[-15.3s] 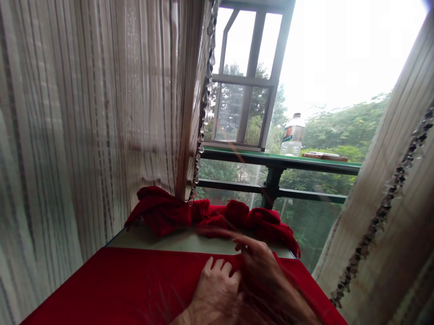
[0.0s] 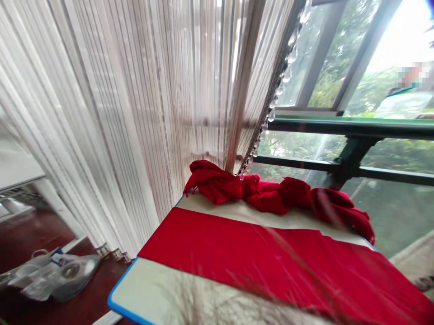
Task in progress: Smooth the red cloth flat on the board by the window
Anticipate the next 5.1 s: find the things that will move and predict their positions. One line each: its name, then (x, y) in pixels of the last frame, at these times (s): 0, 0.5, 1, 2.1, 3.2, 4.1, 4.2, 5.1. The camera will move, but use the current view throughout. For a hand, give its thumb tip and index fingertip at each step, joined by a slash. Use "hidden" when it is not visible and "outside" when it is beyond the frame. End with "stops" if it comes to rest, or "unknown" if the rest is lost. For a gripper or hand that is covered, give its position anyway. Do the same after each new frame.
flat red cloth: (261, 259) (261, 259) (250, 266) (261, 259) (253, 249) (235, 252) (236, 247) (257, 246)

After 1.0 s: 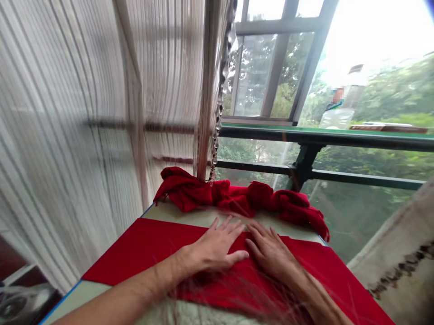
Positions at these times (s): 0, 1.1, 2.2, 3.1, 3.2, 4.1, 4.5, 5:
flat red cloth: (214, 275) (221, 268) (219, 257) (201, 263) (199, 257) (223, 254) (230, 253) (235, 252)
left hand: (250, 256)/(247, 228) (252, 285)/(247, 243) (258, 293)/(259, 255) (255, 278)/(248, 243) (254, 278)/(248, 243) (241, 258)/(239, 233) stops
right hand: (247, 242)/(243, 228) (258, 223)/(252, 212) unknown

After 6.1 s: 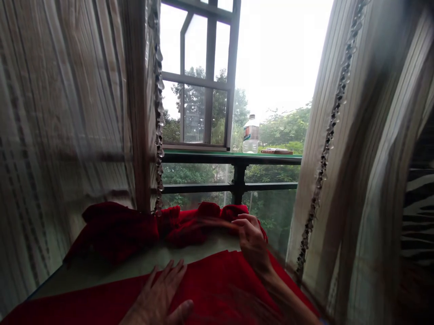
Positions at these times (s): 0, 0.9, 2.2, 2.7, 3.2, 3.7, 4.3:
flat red cloth: (190, 296) (150, 324) (150, 324) (150, 324) (150, 324) (150, 324) (167, 319)
left hand: (187, 303)/(190, 268) (181, 276)/(192, 268) (185, 284)/(190, 289) (184, 283)/(196, 284) (185, 283)/(191, 288) (185, 280)/(189, 282) (196, 317)/(192, 273)

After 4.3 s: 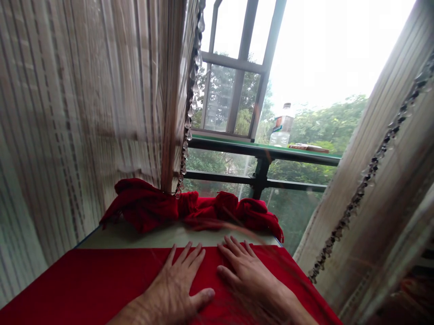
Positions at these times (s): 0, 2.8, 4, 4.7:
flat red cloth: (186, 289) (183, 280) (189, 268) (184, 287)
left hand: (211, 293)/(207, 254) (213, 309)/(205, 253) (179, 252)/(174, 268) (197, 291)/(199, 241)

